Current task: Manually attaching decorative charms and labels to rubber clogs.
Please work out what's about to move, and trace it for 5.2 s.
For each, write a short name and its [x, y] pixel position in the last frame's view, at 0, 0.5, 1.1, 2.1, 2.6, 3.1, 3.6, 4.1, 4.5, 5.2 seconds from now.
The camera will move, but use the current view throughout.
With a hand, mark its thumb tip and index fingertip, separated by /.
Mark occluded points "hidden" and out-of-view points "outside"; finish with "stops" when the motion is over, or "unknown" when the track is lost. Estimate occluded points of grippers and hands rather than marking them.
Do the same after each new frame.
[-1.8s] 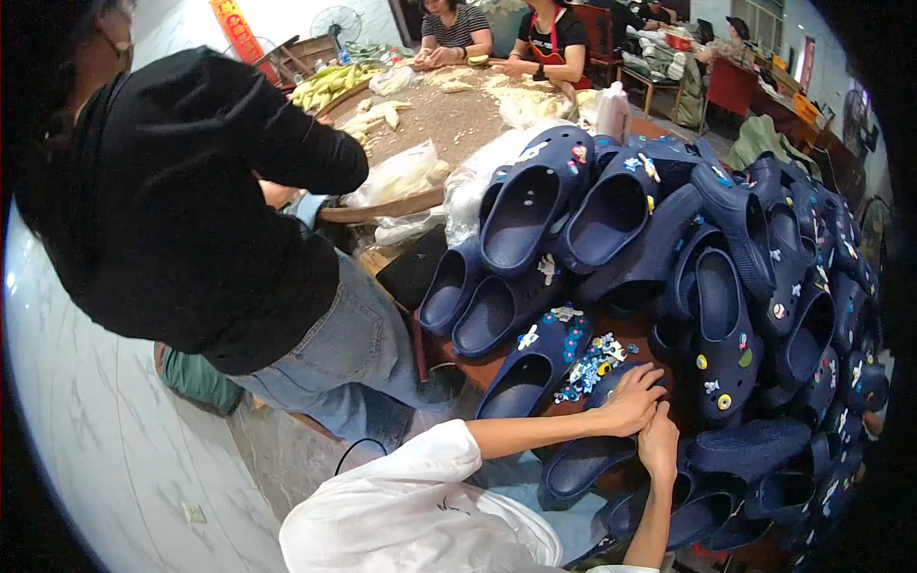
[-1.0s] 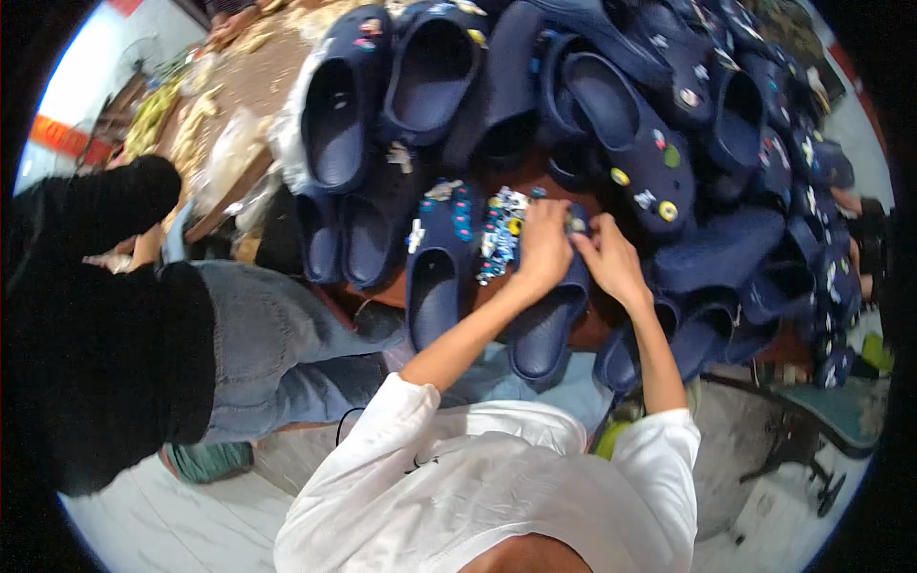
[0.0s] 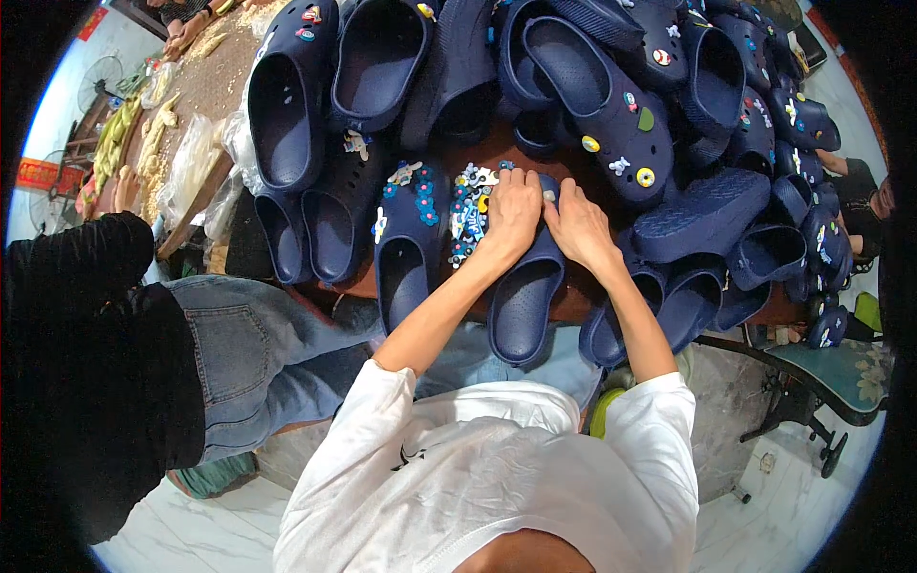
left hand: [534, 195]/[530, 182] [523, 190]/[533, 174] [522, 193]/[530, 176] [486, 198]/[484, 176] [530, 206]/[499, 180] [518, 203]/[513, 194] [500, 206]/[491, 182] [517, 215]/[491, 197] [509, 220]/[499, 205] [517, 218]/[489, 200]
right hand: [546, 203]/[564, 194] [542, 194]/[568, 181] [540, 184]/[556, 187] [499, 153]/[500, 137] [536, 213]/[572, 201] [540, 202]/[562, 201] [543, 198]/[561, 204] [545, 196]/[561, 203] [541, 201]/[570, 199] [553, 168]/[559, 168]

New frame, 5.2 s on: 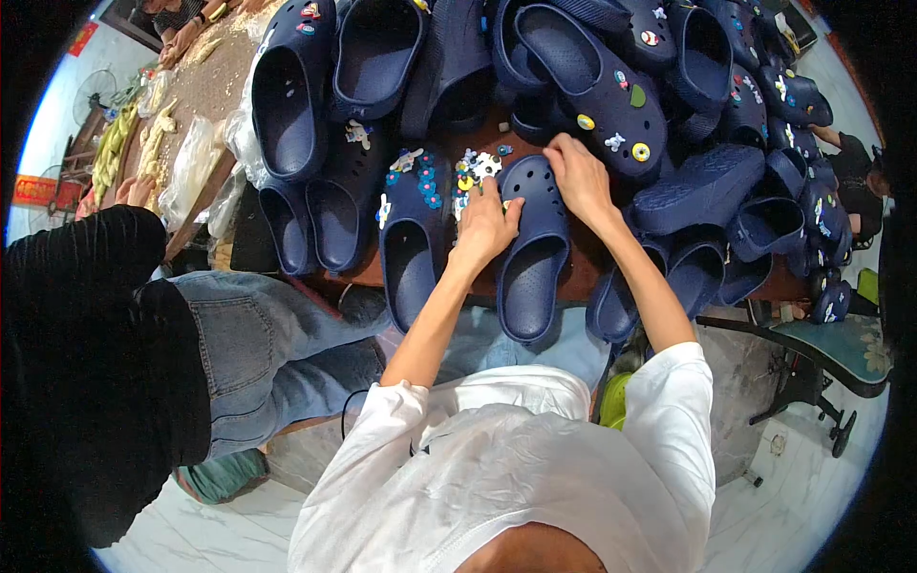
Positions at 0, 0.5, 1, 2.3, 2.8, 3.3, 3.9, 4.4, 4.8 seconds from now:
navy clog with round charms: [532, 248] [527, 253] [533, 256] [540, 266] [537, 278] [536, 277] stops
round green and black charm: hidden hidden [510, 212] [518, 219] [532, 228] [542, 222] hidden hidden hidden
left hand: [518, 202]/[490, 186] [505, 200]/[495, 189] [518, 220]/[491, 202] [524, 241]/[510, 231] [510, 268]/[507, 236] [506, 265]/[509, 238] [504, 262]/[509, 236] [514, 255]/[506, 240] [513, 248]/[501, 240]
right hand: [551, 151]/[556, 151] [525, 173]/[522, 159] [539, 181]/[534, 164] [532, 212]/[524, 194] [545, 234]/[533, 223] [524, 228]/[535, 222] [525, 177]/[538, 190] [523, 227]/[526, 223] [512, 238]/[537, 229]

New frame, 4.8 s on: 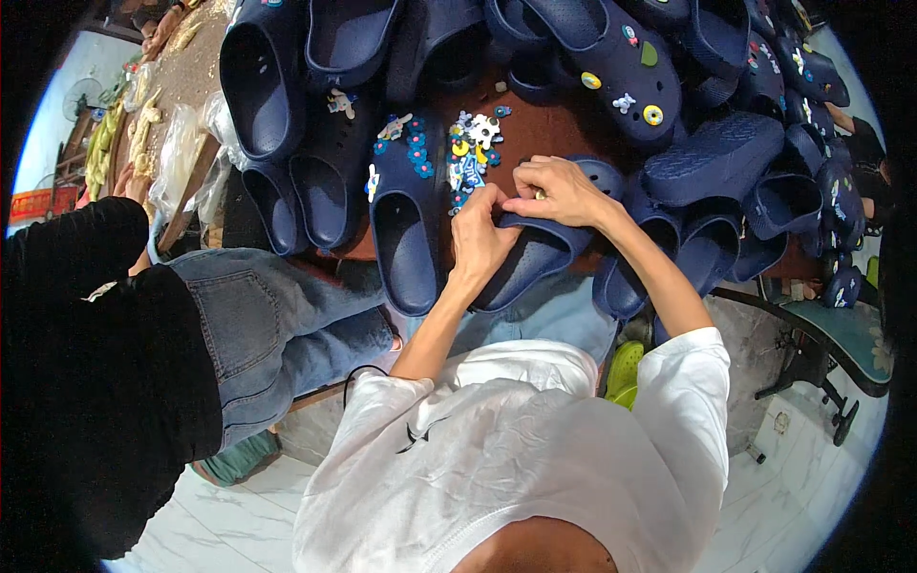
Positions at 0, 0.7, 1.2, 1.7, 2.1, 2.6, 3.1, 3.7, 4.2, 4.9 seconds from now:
small round white charm: [530, 208] [530, 208] [530, 208] [526, 190] [536, 200] hidden hidden hidden hidden hidden
left hand: [514, 217]/[501, 208] [517, 210]/[503, 206] [519, 212]/[501, 204] [514, 207]/[503, 198] [538, 207]/[513, 191] [542, 189]/[517, 178] [541, 189]/[525, 190] [495, 164]/[489, 166] [505, 166]/[490, 170] [535, 219]/[517, 203]
right hand: [512, 207]/[539, 197] [514, 181]/[535, 181] [542, 204]/[530, 185] [529, 186]/[530, 180] [549, 177]/[536, 172] [564, 164]/[553, 159] [564, 166]/[553, 159] [546, 197]/[539, 178] [532, 183]/[535, 180] [540, 192]/[531, 181]

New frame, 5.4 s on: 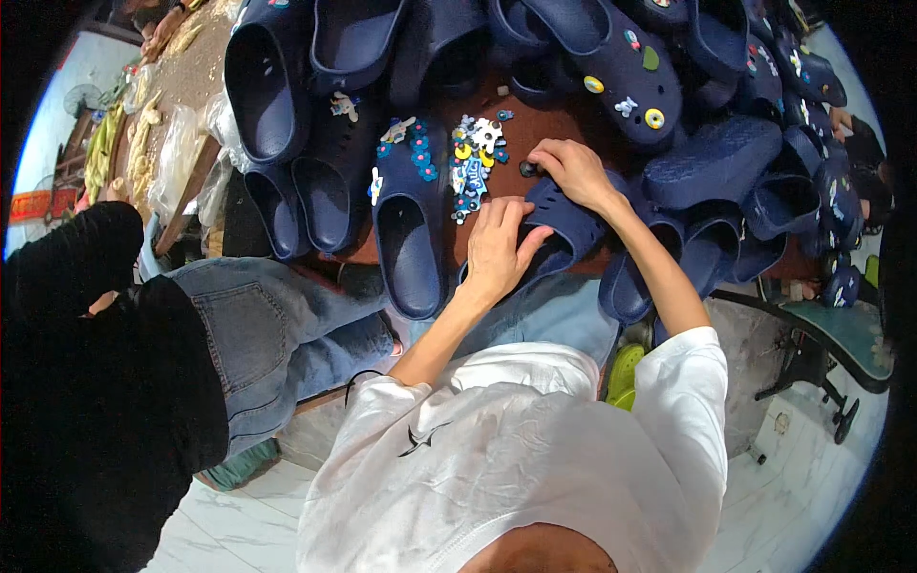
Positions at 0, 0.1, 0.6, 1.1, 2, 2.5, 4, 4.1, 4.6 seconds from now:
navy clog with round charms: [552, 232] [554, 231] [549, 234] [551, 236] [574, 219] [774, 158] [769, 129] stops
navy clog with blue flower charms: [410, 218] [410, 218] [410, 218] [410, 218] [410, 218] [410, 218] [477, 231] [493, 235] [542, 238]
round pale yellow charm: [535, 156] [534, 150] [497, 187] stops
white long-eared puppy charm: [397, 130] [397, 130] [397, 130] [397, 130] [397, 130] [397, 130] [486, 161] [510, 163] [568, 160]
white and blue cartoon charm: [375, 186] [375, 186] [375, 186] [375, 186] [375, 186] [375, 186] [442, 221] [463, 220] [527, 204]
blue flower charms: [423, 155] [423, 155] [423, 155] [423, 155] [423, 155] [423, 155] [508, 209] [534, 209] [587, 192]
left hand: [544, 230]/[528, 207] [544, 233]/[531, 208] [517, 237]/[531, 208] [514, 238]/[531, 207] [525, 263]/[518, 222] [455, 250]/[454, 234] [466, 259]/[484, 236] [498, 261]/[511, 236] [567, 243]/[576, 238]
right hand: [534, 159]/[536, 157] [530, 151]/[529, 145] [515, 133]/[509, 116] [514, 126]/[506, 116] [547, 322]/[600, 273] [776, 193]/[783, 177] [561, 169]/[556, 147] [584, 170]/[579, 155] [574, 193]/[584, 176]

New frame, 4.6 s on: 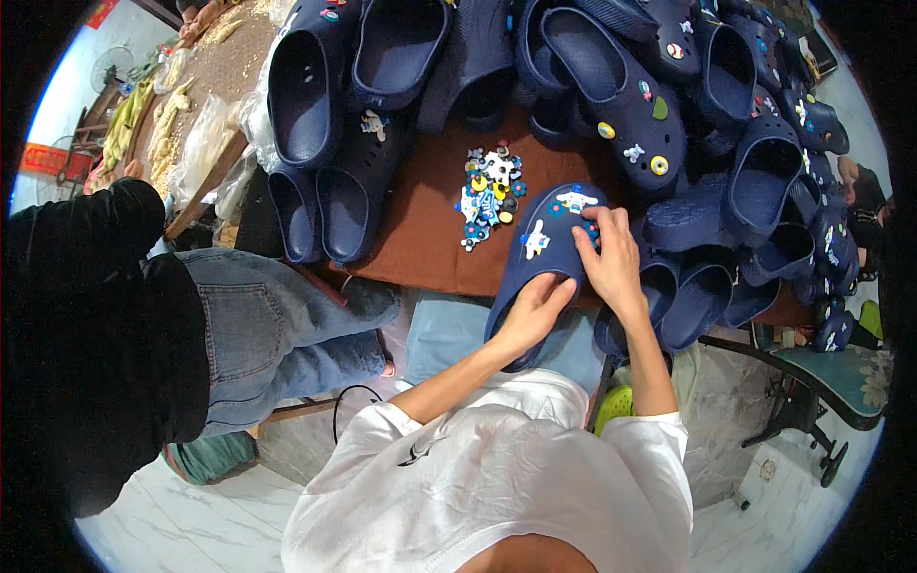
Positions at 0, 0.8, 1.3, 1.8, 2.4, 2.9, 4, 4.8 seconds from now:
navy clog with blue flower charms: [545, 272] [545, 273] [543, 270] [557, 256] [565, 268] [553, 258] [556, 256] [563, 260]
white long-eared puppy charm: [576, 201] [562, 193] [562, 194] [582, 180] [583, 178] [583, 176] [528, 167] [528, 167]
blue flower charms: [592, 232] hidden hidden hidden hidden hidden [601, 195] [600, 190]
left hand: [568, 279]/[577, 275] [549, 219]/[528, 194] [539, 227]/[518, 212] [582, 196]/[557, 167] [575, 187]/[572, 169] [553, 177]/[555, 172] [556, 220]/[562, 210] [570, 205]/[553, 219]
right hand: [579, 233]/[590, 217] [577, 216]/[580, 207] [574, 214]/[595, 201] [596, 196]/[604, 172] [591, 187]/[581, 163] [578, 179]/[587, 172] [594, 201]/[608, 177] [588, 183]/[602, 180]

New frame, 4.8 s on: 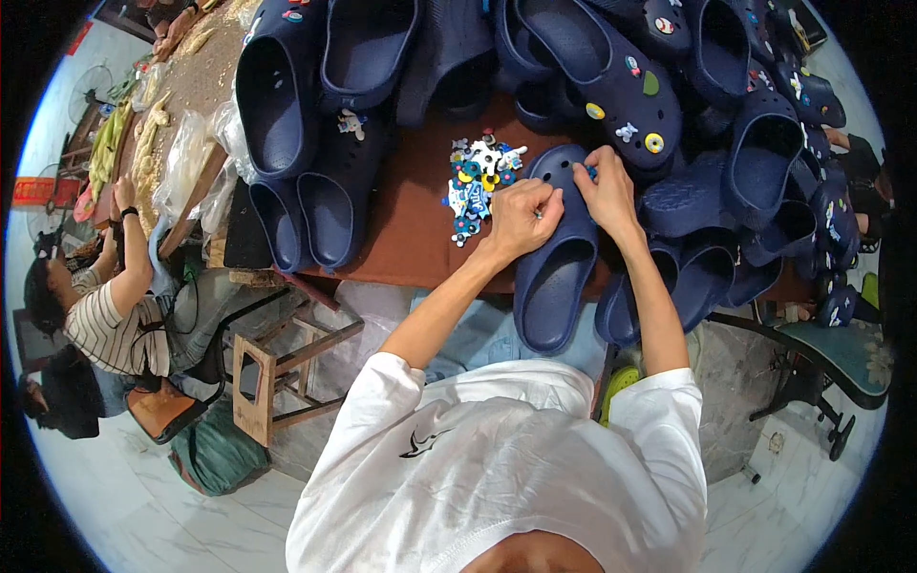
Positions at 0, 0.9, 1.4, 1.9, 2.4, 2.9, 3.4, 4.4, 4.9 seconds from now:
navy clog with blue flower charms: [556, 248] [554, 251] [540, 244] [535, 246] stops
blue flower charms: [590, 172] [580, 191] [573, 204] [571, 196] [569, 199] [573, 203] [574, 206] [570, 192] [539, 158]
left hand: [559, 191]/[543, 206] [474, 176]/[467, 176] [535, 277]/[524, 240] [572, 270]/[562, 247] [565, 241]/[573, 244] [567, 240]/[577, 249] [570, 244]/[576, 244] [572, 241]/[576, 231] [572, 240]/[570, 225]
right hand: [578, 166]/[591, 162] [547, 160]/[546, 146] [585, 244]/[586, 225] [568, 216]/[585, 222] [577, 221]/[584, 228] [595, 210]/[581, 211] [595, 202]/[582, 209] [585, 200]/[580, 207] [535, 164]/[535, 143]

